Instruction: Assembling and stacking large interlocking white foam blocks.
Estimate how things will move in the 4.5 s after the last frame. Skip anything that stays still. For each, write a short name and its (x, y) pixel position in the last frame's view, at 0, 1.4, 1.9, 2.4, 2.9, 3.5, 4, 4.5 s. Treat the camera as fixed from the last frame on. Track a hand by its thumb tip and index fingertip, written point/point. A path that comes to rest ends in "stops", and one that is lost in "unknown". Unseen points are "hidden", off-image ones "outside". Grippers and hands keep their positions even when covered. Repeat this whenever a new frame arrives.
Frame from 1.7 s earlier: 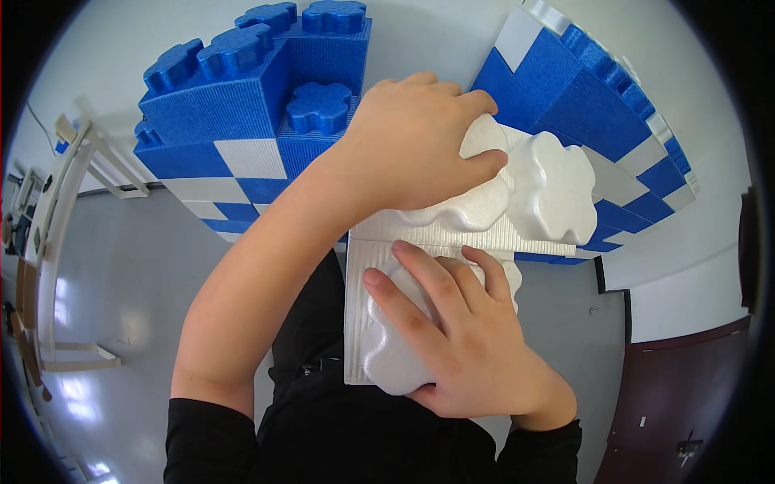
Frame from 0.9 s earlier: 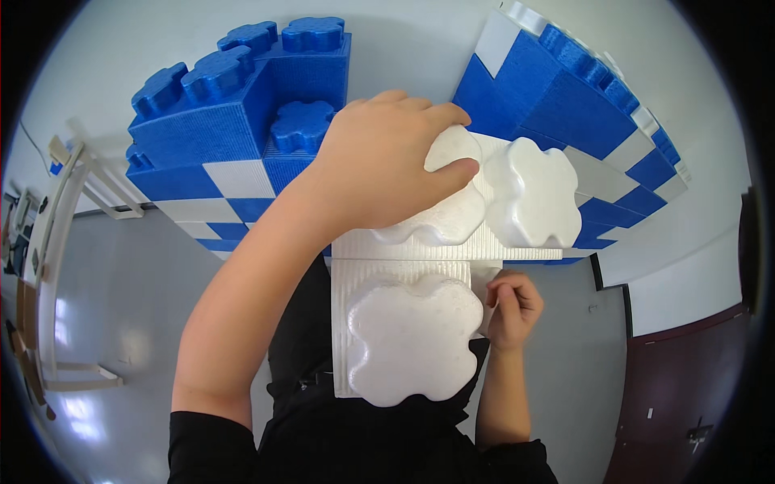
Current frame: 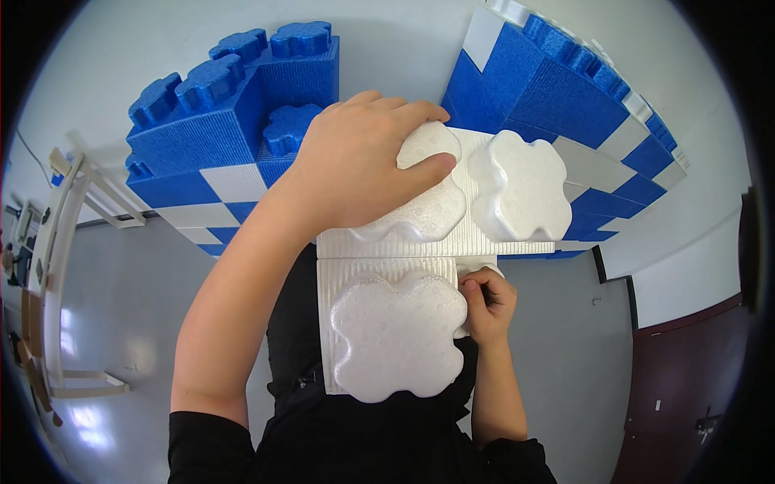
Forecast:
small white single-stud foam block: (392, 330) (392, 330) (392, 330) (392, 330) (395, 327) (398, 345) (505, 344) (495, 318)
right hand: (464, 281)/(463, 283) (465, 282)/(463, 283) (465, 281)/(463, 283) (479, 322)/(491, 280) (410, 357)/(339, 276) (428, 402)/(362, 312) (529, 393)/(540, 293) (524, 351)/(523, 262)

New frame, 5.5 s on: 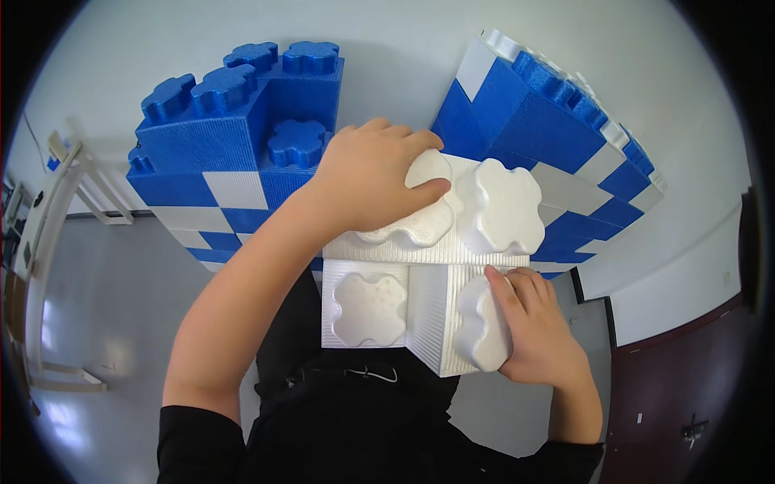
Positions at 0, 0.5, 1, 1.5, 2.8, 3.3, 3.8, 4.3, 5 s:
small white single-stud foam block: (470, 318) (470, 320) (546, 357) (400, 342) (388, 328) (392, 329) (382, 324) stops
right hand: (494, 347)/(490, 272) (501, 352)/(497, 276) (572, 384)/(637, 297) (448, 394)/(442, 292) (378, 373)/(393, 358) (382, 376)/(389, 360) (368, 360)/(379, 340) (369, 372)/(373, 344) (405, 357)/(348, 277)

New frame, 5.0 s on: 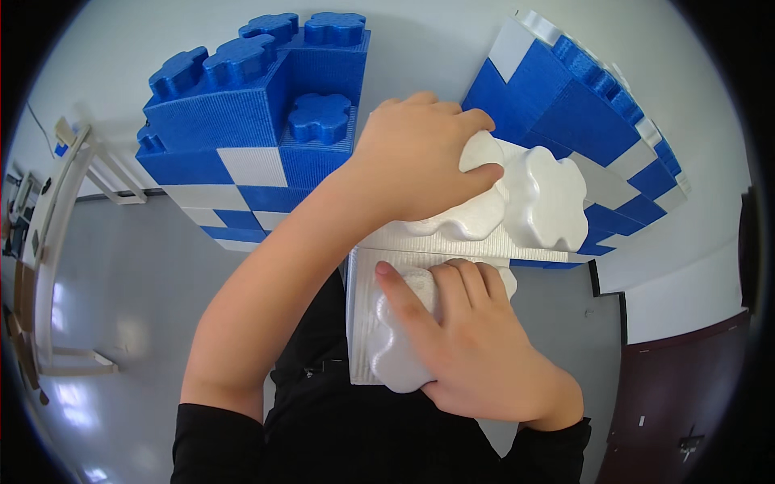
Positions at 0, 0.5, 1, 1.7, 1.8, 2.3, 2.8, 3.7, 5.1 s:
small white single-stud foam block: (414, 319) (450, 377) (522, 328) (516, 317) (513, 315) (519, 319) stops
left hand: (486, 170)/(478, 128) (481, 171)/(470, 128) (482, 168)/(473, 126) (477, 167)/(472, 124) (476, 166)/(471, 124) (477, 167)/(471, 125) (479, 171)/(472, 126) (482, 161)/(484, 121) (372, 327)/(353, 266)
right hand: (436, 354)/(384, 269) (504, 422)/(528, 320) (557, 363)/(579, 276) (550, 354)/(567, 270) (545, 353)/(564, 266) (547, 333)/(576, 291) (561, 290)/(571, 315) (547, 286)/(556, 304) (549, 297)/(557, 315)

